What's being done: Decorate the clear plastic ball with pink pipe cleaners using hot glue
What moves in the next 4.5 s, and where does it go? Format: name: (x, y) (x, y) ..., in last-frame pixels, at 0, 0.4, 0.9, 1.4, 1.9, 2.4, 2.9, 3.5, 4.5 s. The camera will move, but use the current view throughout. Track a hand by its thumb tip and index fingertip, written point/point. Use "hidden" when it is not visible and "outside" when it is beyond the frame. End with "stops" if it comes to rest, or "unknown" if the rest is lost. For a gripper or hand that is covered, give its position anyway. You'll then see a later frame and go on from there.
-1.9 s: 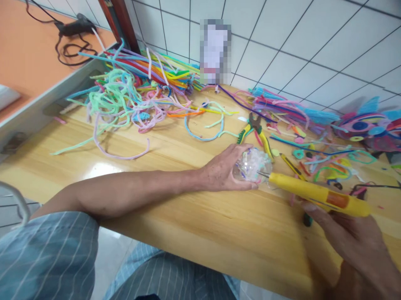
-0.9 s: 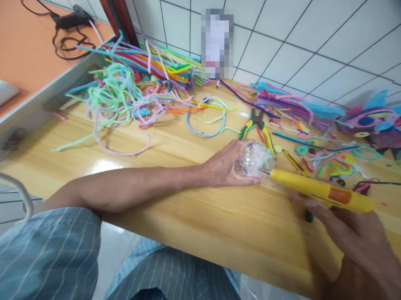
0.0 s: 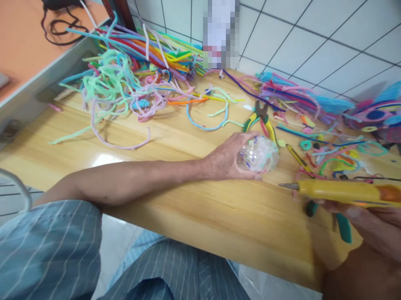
clear plastic ball: (259, 155) (263, 155) (262, 153) (262, 164) (262, 164) (262, 164) (288, 165) (290, 164) (268, 166)
yellow hot glue gun: (348, 193) (372, 182) outside (395, 173) (372, 173) (362, 165) (345, 158) (370, 152) (346, 165)
left hand: (259, 180)/(263, 134) (242, 182)/(256, 130) (238, 171)/(242, 126) (238, 180)/(231, 182) (137, 269)/(126, 255) (231, 187)/(221, 148) (262, 177)/(264, 135) (272, 184)/(294, 146) (261, 188)/(272, 146)
right hand: (336, 204)/(328, 201) (357, 197)/(346, 192) (377, 195)/(354, 185) (371, 188)/(354, 188) (356, 187)/(339, 193) (348, 180)/(323, 179) (329, 167)/(314, 171) (356, 165)/(326, 158) (320, 175)/(309, 169)

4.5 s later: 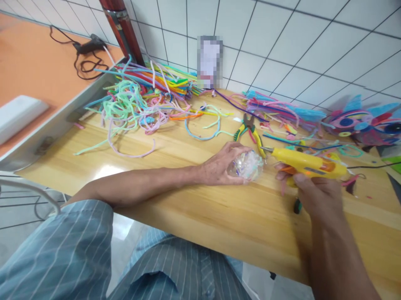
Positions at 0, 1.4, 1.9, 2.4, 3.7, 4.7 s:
clear plastic ball: (247, 166) (241, 156) stops
yellow hot glue gun: (308, 163) (297, 178) (298, 177) (297, 178) (297, 177) (301, 175)
left hand: (247, 187)/(254, 151) (249, 175)/(250, 143) stops
right hand: (290, 172)/(284, 169) (286, 187)/(283, 185) (287, 183)/(284, 182) (286, 185)/(284, 185) (287, 183)/(285, 184) (289, 182)/(286, 177)

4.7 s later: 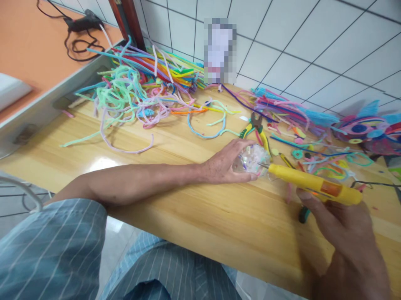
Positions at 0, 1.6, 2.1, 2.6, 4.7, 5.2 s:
clear plastic ball: (252, 160) (257, 161) (257, 161) (250, 161) (210, 176) (210, 176)

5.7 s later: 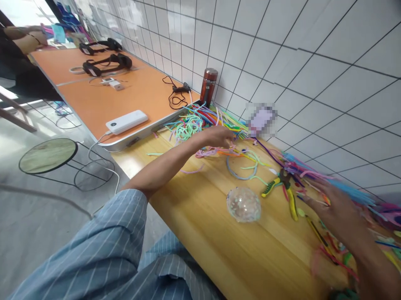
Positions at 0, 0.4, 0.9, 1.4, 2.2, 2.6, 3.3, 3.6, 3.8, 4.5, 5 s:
light pink pipe cleaners: hidden hidden (267, 139) (264, 148) (270, 156) (268, 153) (265, 141) (269, 139) (269, 138) (277, 147) (280, 153)
left hand: (228, 148)/(234, 147) (234, 127)/(235, 131) (258, 137)/(259, 141) (247, 142)/(245, 148) (241, 148)/(236, 152) (256, 147)/(258, 149) (263, 145)/(262, 151) (259, 131)/(260, 137) (254, 123)/(255, 129) (246, 128)/(239, 125) (267, 142)/(260, 147)
right hand: (302, 193)/(302, 180) (309, 201)/(309, 189) (272, 146)/(273, 139) (280, 152)/(282, 159) (303, 170)/(302, 172) (279, 164)/(278, 154) (271, 142)/(269, 146) (285, 140)/(281, 144) (290, 141)/(286, 145) (312, 159)/(311, 162) (291, 158)/(290, 162)

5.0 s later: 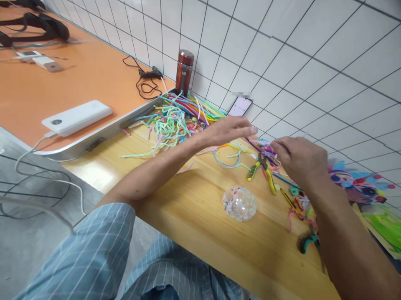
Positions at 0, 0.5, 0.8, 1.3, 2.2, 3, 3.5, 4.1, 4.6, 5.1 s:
clear plastic ball: (239, 203) (239, 203) (239, 203) (239, 203) (241, 203) (254, 210) (254, 208) stops
light pink pipe cleaners: (264, 140) (272, 152) (278, 159) (314, 175) (323, 208) (311, 208) (308, 208) (310, 211) (313, 208) (314, 209)
left hand: (255, 130)/(248, 136) (259, 149)/(247, 154) (254, 161)/(247, 163) (288, 172)/(278, 183) (245, 206)/(242, 178) (253, 232)/(264, 199) (251, 226)/(261, 194) (255, 226)/(265, 194) (250, 224)/(262, 188) (252, 225)/(262, 191)
right hand: (273, 143)/(271, 147) (283, 153)/(278, 156) (293, 158)/(287, 161) (294, 187)/(293, 175) (283, 200)/(281, 200) (272, 208)/(275, 207) (275, 206)/(280, 204) (271, 211)/(276, 208) (275, 206)/(280, 203) (276, 207)/(282, 205)

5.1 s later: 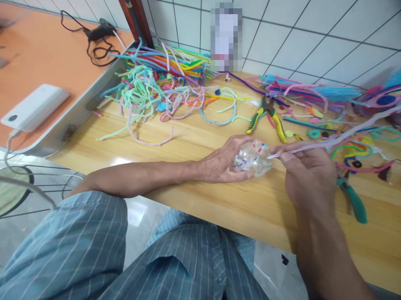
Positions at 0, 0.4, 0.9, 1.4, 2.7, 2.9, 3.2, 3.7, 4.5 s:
light pink pipe cleaners: (335, 142) (339, 145) (340, 147) (342, 149) (348, 143) (347, 145) (343, 147) (337, 134) (333, 133)
left hand: (250, 180)/(259, 138) (250, 177)/(258, 139) (248, 181)/(258, 142) (247, 179)/(258, 143) (253, 160)/(254, 130) (253, 160)/(255, 134) stops
right hand: (277, 153)/(286, 149) (278, 157)/(286, 154) (276, 160)/(284, 156) (276, 162)/(281, 158) (284, 148)/(291, 148) (286, 148)/(293, 148) (279, 154)/(287, 151) (263, 159)/(268, 152) (261, 156)/(263, 151)

